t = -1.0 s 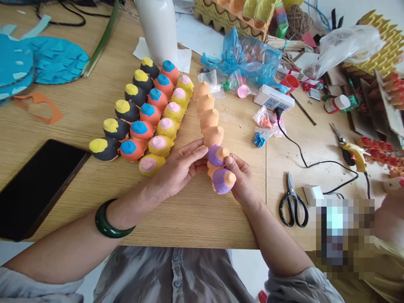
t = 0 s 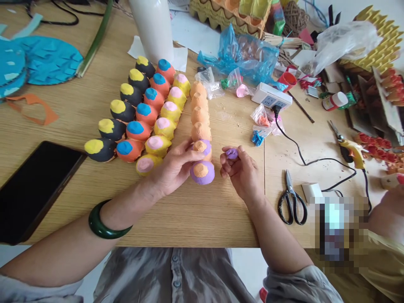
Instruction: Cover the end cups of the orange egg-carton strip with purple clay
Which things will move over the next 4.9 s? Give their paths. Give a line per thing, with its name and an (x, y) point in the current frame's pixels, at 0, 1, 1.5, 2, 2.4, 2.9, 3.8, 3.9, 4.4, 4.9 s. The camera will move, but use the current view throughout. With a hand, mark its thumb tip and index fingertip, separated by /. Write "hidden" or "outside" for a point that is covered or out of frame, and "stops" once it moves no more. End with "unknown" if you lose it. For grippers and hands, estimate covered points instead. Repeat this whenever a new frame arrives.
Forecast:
orange egg-carton strip with purple end cups: (201, 133) (203, 140) (198, 132) (193, 111) (211, 139) (205, 139) stops
small lump of purple clay: (232, 154) (226, 158) (230, 156) (243, 147) (239, 149) (233, 152) (223, 165) (222, 167) (224, 173) (221, 170)
left hand: (205, 154)/(203, 148) (206, 162)/(198, 159) (204, 156)/(199, 139) (201, 145)/(191, 116) (212, 163)/(204, 137) (207, 155)/(201, 133) (221, 170)/(224, 157) (219, 169)/(224, 163) (219, 172)/(224, 171) (217, 170)/(221, 168)
right hand: (236, 144)/(224, 151) (229, 150)/(220, 153) (223, 155)/(218, 161) (236, 144)/(225, 145) (244, 129)/(239, 134) (233, 151)/(224, 152) (227, 160)/(220, 161) (227, 160)/(219, 164) (227, 159)/(218, 174) (224, 161)/(215, 170)

